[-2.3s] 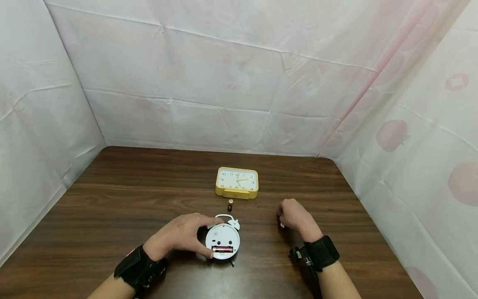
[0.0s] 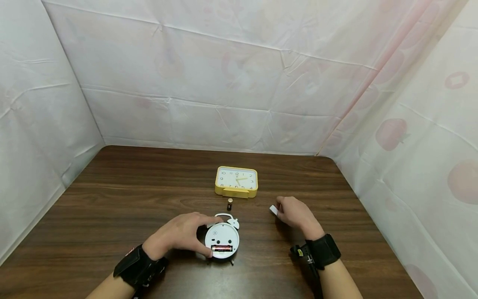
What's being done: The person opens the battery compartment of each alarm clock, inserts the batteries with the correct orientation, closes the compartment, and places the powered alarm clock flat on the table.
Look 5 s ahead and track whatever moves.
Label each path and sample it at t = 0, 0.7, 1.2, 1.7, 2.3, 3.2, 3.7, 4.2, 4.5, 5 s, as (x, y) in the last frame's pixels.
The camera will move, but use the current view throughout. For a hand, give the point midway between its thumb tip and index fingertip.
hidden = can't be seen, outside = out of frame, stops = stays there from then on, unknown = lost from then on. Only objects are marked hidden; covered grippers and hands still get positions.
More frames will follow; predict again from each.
small white battery cover: (275, 211) (277, 209) (278, 209) (278, 209) (273, 212) (266, 215) (262, 215) (257, 217) (252, 221) (244, 227)
right hand: (279, 213) (279, 214) (276, 212) (276, 213) (271, 214) (260, 218) (256, 220) (252, 222) (247, 226) (240, 230)

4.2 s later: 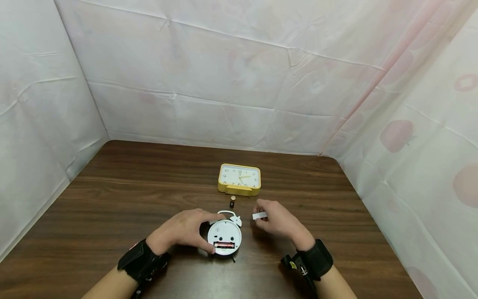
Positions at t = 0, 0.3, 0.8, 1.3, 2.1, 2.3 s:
small white battery cover: (260, 215) (255, 220) (246, 225) (243, 225) (239, 228) (237, 231)
right hand: (255, 220) (250, 225) (243, 228) (241, 228) (238, 227) (237, 229)

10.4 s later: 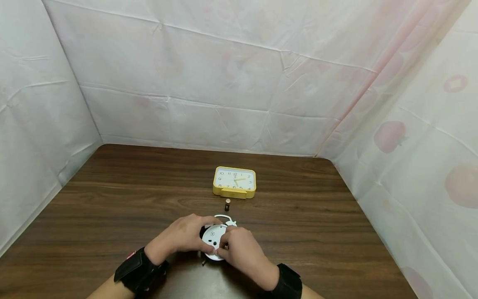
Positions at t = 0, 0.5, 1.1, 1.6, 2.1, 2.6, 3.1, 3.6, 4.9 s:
round black alarm clock with white back: (217, 243) (217, 242) (217, 242) (217, 242) (215, 243) (207, 238) (194, 226) (177, 213) (177, 210)
small white battery cover: (215, 251) (215, 251) (218, 250) (216, 250) (214, 250) (206, 246) (192, 234) (176, 220) (174, 217)
left hand: (216, 240) (217, 240) (216, 240) (216, 246) (214, 244) (204, 241) (190, 230) (174, 218) (176, 210)
right hand: (216, 255) (217, 255) (217, 246) (218, 243) (216, 244) (213, 242) (199, 233) (184, 219) (183, 214)

